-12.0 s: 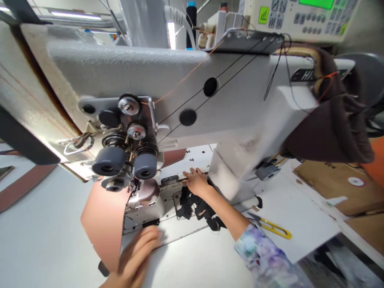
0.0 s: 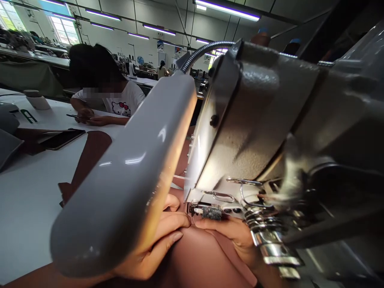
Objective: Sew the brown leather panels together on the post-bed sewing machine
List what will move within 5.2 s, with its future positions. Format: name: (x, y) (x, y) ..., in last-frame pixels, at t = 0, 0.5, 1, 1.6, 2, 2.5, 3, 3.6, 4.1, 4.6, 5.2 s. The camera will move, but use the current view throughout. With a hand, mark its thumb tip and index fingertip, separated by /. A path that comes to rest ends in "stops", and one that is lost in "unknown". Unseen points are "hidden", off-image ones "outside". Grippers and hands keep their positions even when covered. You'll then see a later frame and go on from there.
brown leather panel assembly: (195, 256) (193, 256) (190, 243) (167, 242) (179, 229) (189, 223) (172, 192) (144, 205) (144, 205) (146, 204) (146, 196)
small black fabric tab: hidden hidden hidden hidden hidden hidden hidden (233, 278) (224, 273) (205, 275) (200, 281)
left hand: (172, 227)/(189, 227) (190, 273)/(194, 229) (187, 266)/(193, 248) (182, 248)/(194, 232) (173, 231)/(192, 227) (176, 226)/(189, 229) (170, 202)/(186, 216) outside (222, 276)/(214, 284) (185, 249)/(199, 243) (182, 242)/(193, 228)

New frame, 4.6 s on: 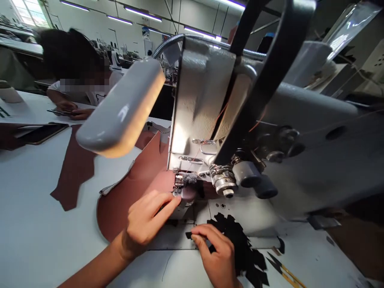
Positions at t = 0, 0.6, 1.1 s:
small black fabric tab: (190, 235) (186, 242) (188, 241)
left hand: (170, 212)/(181, 207) (167, 207)/(177, 197) (163, 206)/(173, 200)
right hand: (200, 234)/(193, 235) (195, 241)/(189, 243) (195, 240)/(191, 242)

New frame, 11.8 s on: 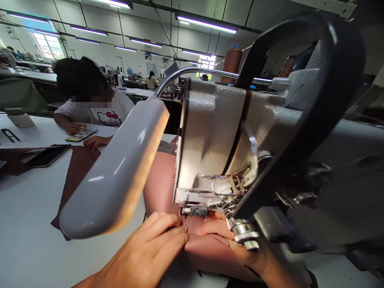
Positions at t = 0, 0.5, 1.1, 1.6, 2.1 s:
brown leather panel assembly: (186, 228) (187, 229) (187, 240) (185, 248) (181, 252)
left hand: (176, 243)/(191, 241) (164, 241)/(190, 241) (155, 254)/(191, 245) (169, 269)/(183, 243) (167, 271)/(188, 246)

